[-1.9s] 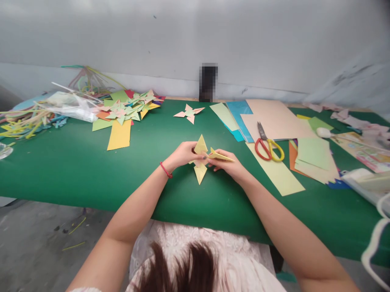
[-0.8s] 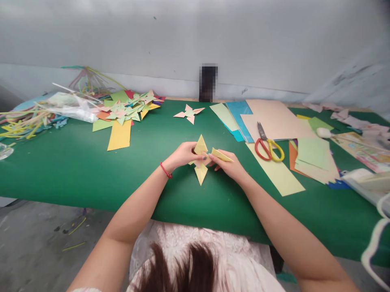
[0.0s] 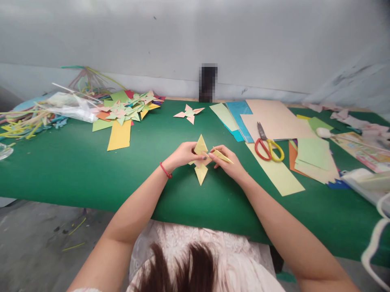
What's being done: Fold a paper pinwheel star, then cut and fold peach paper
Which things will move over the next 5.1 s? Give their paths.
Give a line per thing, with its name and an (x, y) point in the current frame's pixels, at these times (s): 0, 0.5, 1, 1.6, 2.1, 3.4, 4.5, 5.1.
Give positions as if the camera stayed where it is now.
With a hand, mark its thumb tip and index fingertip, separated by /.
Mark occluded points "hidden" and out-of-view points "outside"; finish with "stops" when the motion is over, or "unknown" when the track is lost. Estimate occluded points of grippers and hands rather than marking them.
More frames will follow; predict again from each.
right hand: (211, 155)/(212, 154) (210, 156)/(213, 158) (210, 157)/(212, 159) (209, 157)/(212, 161) (209, 158)/(213, 161) (212, 154)/(213, 152) (212, 153)/(205, 154) (209, 157)/(205, 163)

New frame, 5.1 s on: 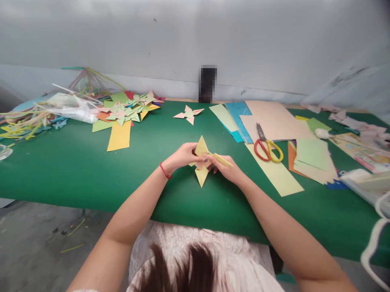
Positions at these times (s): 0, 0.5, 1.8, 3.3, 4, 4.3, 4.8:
yellow and peach paper pinwheel star: (202, 161) (204, 154) (205, 157) (208, 150) (207, 147) (202, 143) (202, 142)
left hand: (208, 160)/(206, 156) (207, 152)/(204, 148) (209, 156)/(207, 152) (204, 140)/(201, 136) (207, 152)/(210, 150) (205, 148)/(206, 149) (206, 147)/(204, 146)
right hand: (209, 157)/(205, 164) (213, 152)/(210, 155) (213, 154)/(215, 153) (217, 150)/(219, 151) (216, 157)/(210, 153) (218, 155)/(206, 151) (216, 152)/(213, 147)

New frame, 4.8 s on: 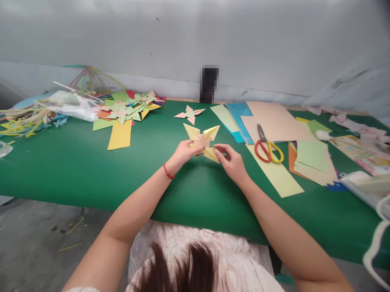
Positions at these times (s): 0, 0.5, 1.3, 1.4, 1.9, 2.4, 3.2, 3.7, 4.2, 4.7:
yellow and peach paper pinwheel star: (203, 142) (207, 147) (206, 146) (206, 146) (207, 147) (206, 147) (207, 146) (207, 146) (206, 146) (209, 150)
left hand: (206, 147)/(205, 145) (211, 153)/(210, 150) (210, 151)/(210, 150) (211, 151)/(211, 150) (211, 153)/(210, 150) (211, 150)/(211, 150) (210, 149)/(212, 148) (209, 149)/(212, 148) (208, 149)/(211, 149) (210, 152)/(213, 152)
right hand: (217, 152)/(214, 147) (211, 157)/(213, 157) (215, 153)/(218, 155) (215, 152)/(218, 155) (209, 158)/(210, 159) (214, 154)/(214, 155) (216, 152)/(216, 153) stops

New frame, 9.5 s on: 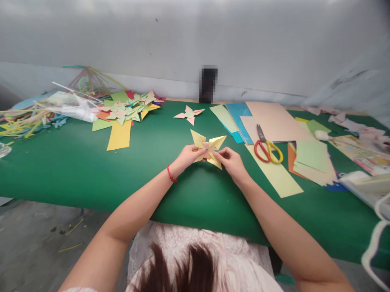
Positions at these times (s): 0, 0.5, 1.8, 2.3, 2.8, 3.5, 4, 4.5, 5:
right hand: (214, 153)/(217, 156) (213, 155)/(216, 158) (214, 152)/(213, 156) (212, 155)/(215, 157) (210, 158)/(213, 156) (210, 159)/(212, 156) (210, 156)/(211, 159) stops

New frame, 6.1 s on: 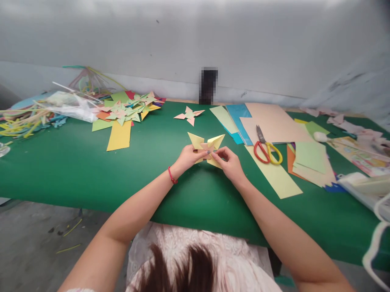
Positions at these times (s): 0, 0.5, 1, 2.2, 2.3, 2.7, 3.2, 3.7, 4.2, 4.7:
yellow and peach paper pinwheel star: (206, 149) (206, 151) (205, 148) (206, 148) (205, 148) (208, 146) (214, 159) (211, 156) (206, 166) (205, 167)
left hand: (211, 152)/(211, 148) (212, 156)/(210, 150) (210, 152)/(209, 145) (212, 154)/(210, 149) (211, 153)/(209, 147) (207, 146)/(207, 147) (213, 158)/(217, 158) (203, 152)/(215, 149) (206, 154)/(207, 156) (208, 156)/(205, 159)
right hand: (213, 154)/(215, 156) (212, 155)/(215, 158) (210, 156)/(208, 158) (209, 159)/(209, 161) (210, 158)/(209, 160) (223, 147)/(216, 155) (226, 143)/(212, 152) (217, 151)/(213, 149) (210, 159)/(207, 156) (210, 160)/(206, 158)

